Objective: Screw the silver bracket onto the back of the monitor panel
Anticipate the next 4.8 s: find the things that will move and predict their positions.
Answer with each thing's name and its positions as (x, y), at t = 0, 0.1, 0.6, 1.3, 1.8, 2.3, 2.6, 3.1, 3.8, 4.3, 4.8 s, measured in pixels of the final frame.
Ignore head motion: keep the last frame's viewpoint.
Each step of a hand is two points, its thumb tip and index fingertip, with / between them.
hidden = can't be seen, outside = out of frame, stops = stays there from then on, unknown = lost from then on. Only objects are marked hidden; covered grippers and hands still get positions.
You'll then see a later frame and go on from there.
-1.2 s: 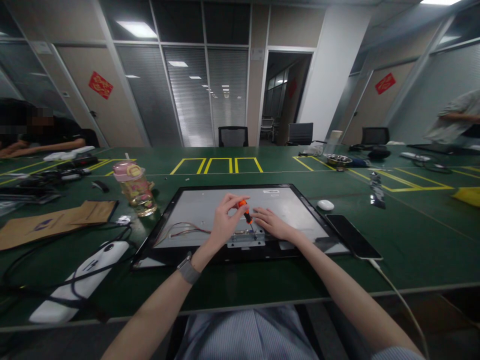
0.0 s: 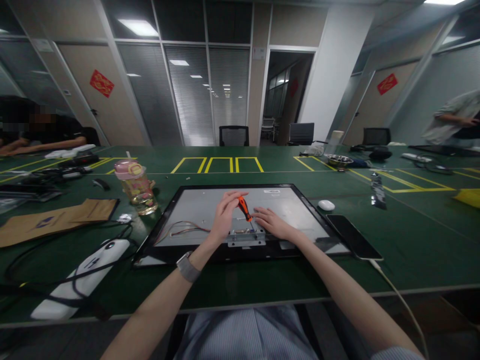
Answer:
left hand: (238, 199)/(246, 195) (238, 200)/(247, 194) (247, 204)/(247, 202) (242, 201)/(249, 196) (240, 200)/(247, 192) (243, 202)/(250, 197) (242, 201)/(250, 194) (244, 202)/(251, 197) stops

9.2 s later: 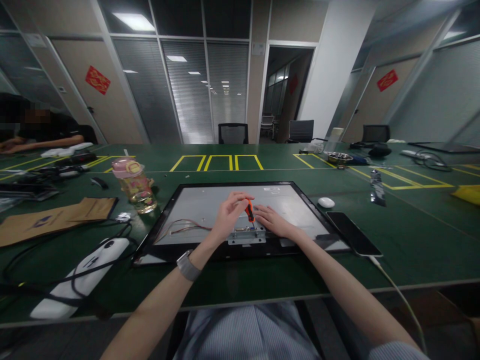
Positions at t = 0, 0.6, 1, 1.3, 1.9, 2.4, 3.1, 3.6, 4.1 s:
left hand: (247, 201)/(253, 200) (251, 205)/(255, 201) (244, 201)/(253, 195) (252, 206)/(254, 201) (249, 204)/(250, 198) (248, 203)/(250, 198) (241, 199)/(250, 194) (240, 198)/(247, 191) (242, 199)/(250, 193)

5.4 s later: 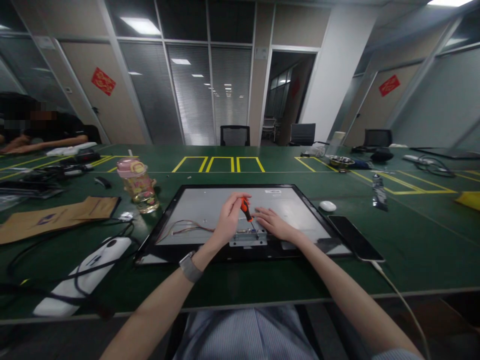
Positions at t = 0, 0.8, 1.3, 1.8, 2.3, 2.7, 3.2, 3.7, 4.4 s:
left hand: (241, 199)/(251, 198) (246, 202)/(251, 202) (247, 202)/(251, 193) (247, 205)/(252, 193) (250, 205)/(253, 193) (250, 207)/(256, 194) (255, 212)/(260, 200) (259, 216)/(263, 205) (252, 209)/(259, 196)

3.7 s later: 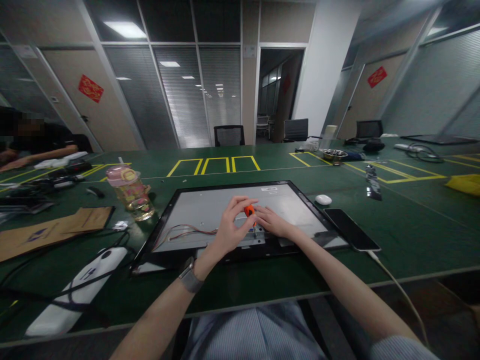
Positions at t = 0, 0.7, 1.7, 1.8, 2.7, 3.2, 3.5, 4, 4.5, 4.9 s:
left hand: (254, 215)/(258, 203) (247, 208)/(253, 196) (245, 207)/(252, 195) (248, 208)/(254, 197) (248, 210)/(252, 194) (247, 212)/(253, 198) (252, 212)/(249, 203) (252, 214)/(255, 203) (249, 209)/(253, 202) (244, 207)/(252, 198)

